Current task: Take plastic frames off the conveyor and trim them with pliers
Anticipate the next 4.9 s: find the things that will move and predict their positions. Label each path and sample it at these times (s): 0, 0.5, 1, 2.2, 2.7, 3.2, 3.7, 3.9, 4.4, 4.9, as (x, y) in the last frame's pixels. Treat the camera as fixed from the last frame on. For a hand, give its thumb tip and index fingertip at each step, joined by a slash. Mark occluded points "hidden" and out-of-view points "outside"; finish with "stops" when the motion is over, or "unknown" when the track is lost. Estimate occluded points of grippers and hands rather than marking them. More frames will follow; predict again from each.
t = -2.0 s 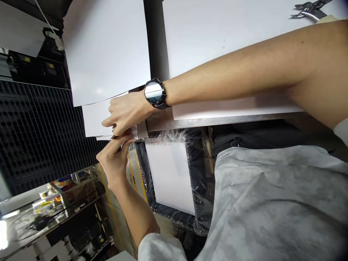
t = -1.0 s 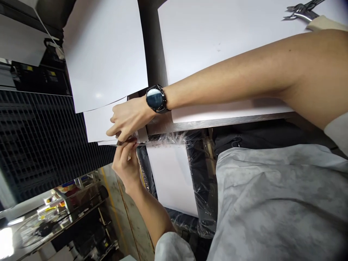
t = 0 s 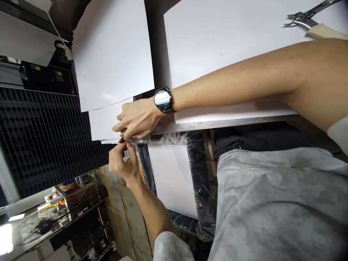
stack of small white sheets: (105, 123) (107, 123) (127, 125) (136, 126) (123, 134) (127, 141) (129, 140) (127, 140) (133, 141) (125, 136)
large white sheet: (113, 52) (113, 52) (113, 52) (113, 52) (113, 52) (113, 52) (113, 52) (113, 52) (116, 93) (111, 64)
beige-handled cutting pliers: (308, 22) (308, 22) (308, 22) (308, 22) (308, 22) (308, 22) (308, 22) (308, 22) (308, 22) (293, 37)
left hand: (127, 145)/(127, 144) (133, 141)/(133, 143) (123, 150)/(125, 143) (94, 152)/(102, 148) (149, 147)/(162, 140) (145, 142)/(158, 134) (141, 144)/(149, 132) (143, 134)/(149, 126) (146, 124)/(149, 118) (151, 155)/(170, 149)
right hand: (130, 137)/(129, 131) (121, 129)/(120, 132) (144, 123)/(140, 132) (150, 117)/(163, 125) (146, 121)/(160, 134) (138, 145)/(170, 144) (153, 104)/(172, 119) (162, 62)/(170, 79) (163, 88)/(177, 98) (307, 27)/(313, 43)

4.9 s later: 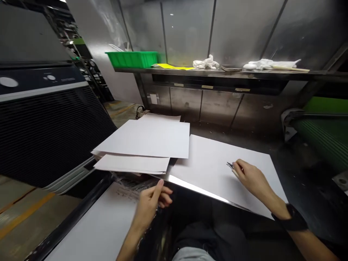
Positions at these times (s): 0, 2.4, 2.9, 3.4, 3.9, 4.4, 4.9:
beige-handled cutting pliers: (234, 168) (238, 161) (238, 161) (237, 161) (236, 161) (252, 158) (254, 160)
white plastic frame: hidden hidden hidden (266, 143) (223, 146) (211, 150) (217, 154)
white plastic frame: hidden hidden hidden (329, 107) (232, 123) (210, 128) (218, 130)
white S-shaped plastic runner: hidden hidden hidden (288, 132) (228, 134) (210, 139) (217, 142)
right hand: (232, 163)/(236, 170) outside unknown

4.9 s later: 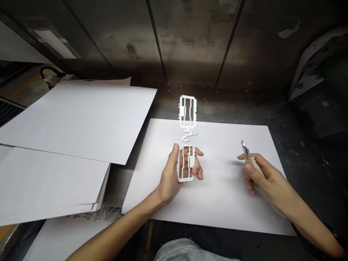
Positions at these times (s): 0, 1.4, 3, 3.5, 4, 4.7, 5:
beige-handled cutting pliers: (249, 157) (253, 129) hidden hidden hidden (267, 128) (275, 125)
white plastic frame: (186, 163) (207, 145) hidden hidden (191, 142) (199, 139) (205, 148)
white plastic frame: (188, 112) (215, 102) hidden hidden (204, 91) (209, 100) (233, 111)
white S-shaped plastic runner: (187, 136) (210, 122) hidden hidden (197, 116) (203, 119) (216, 131)
left hand: (176, 140)/(201, 156) (202, 125)/(225, 141) unknown
right hand: (245, 163)/(240, 163) (238, 136)/(233, 137) unknown

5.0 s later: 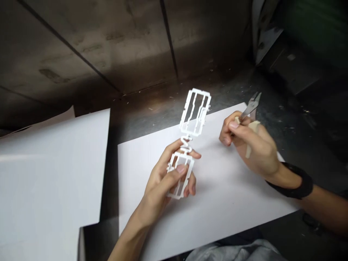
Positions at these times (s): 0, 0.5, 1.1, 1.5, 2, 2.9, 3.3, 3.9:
beige-handled cutting pliers: (248, 116) (247, 121) (212, 156) (214, 161) (214, 163) (227, 165) (223, 144) (223, 136)
white plastic frame: (178, 175) (179, 175) (184, 166) (187, 170) (189, 171) (183, 166) (181, 160) (168, 152)
white plastic frame: (196, 112) (200, 114) (206, 116) (216, 125) (216, 127) (207, 131) (216, 152) (201, 154)
white S-shaped plastic runner: (186, 144) (189, 145) (194, 145) (200, 152) (200, 153) (196, 151) (198, 148) (198, 125)
left hand: (187, 163)/(190, 143) (193, 162)/(191, 145) (197, 168)/(196, 141) (203, 174)/(203, 147) (204, 175)/(204, 146) (199, 169)/(202, 151) (193, 158)/(195, 148) (155, 143)/(173, 132)
right hand: (229, 122)/(230, 136) (226, 126)/(229, 138) (213, 163)/(223, 167) (209, 168)/(217, 174) (207, 171)/(228, 174) (213, 170)/(237, 170) (221, 147)/(221, 147) (206, 150)/(213, 151)

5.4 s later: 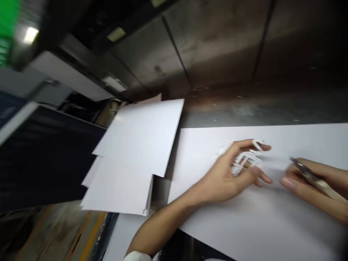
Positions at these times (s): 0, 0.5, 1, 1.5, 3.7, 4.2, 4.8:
beige-handled cutting pliers: hidden hidden (290, 171) (283, 173) hidden hidden (345, 147)
white plastic frame: (245, 164) (239, 178) (239, 168) (250, 170) hidden (232, 141) (230, 161)
white S-shaped plastic runner: (258, 146) (253, 150) (257, 145) (273, 155) hidden hidden (266, 118)
left hand: (269, 171)/(266, 145) (276, 183)/(279, 150) (268, 171)/(266, 145) (277, 177)/(275, 151) unknown

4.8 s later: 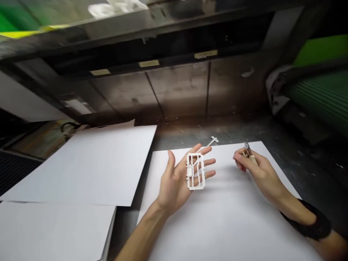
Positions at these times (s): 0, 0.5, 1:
white plastic frame: (196, 171) (200, 170) (184, 169)
left hand: (173, 146)/(202, 144) (190, 150)/(206, 151) (191, 154)/(195, 155)

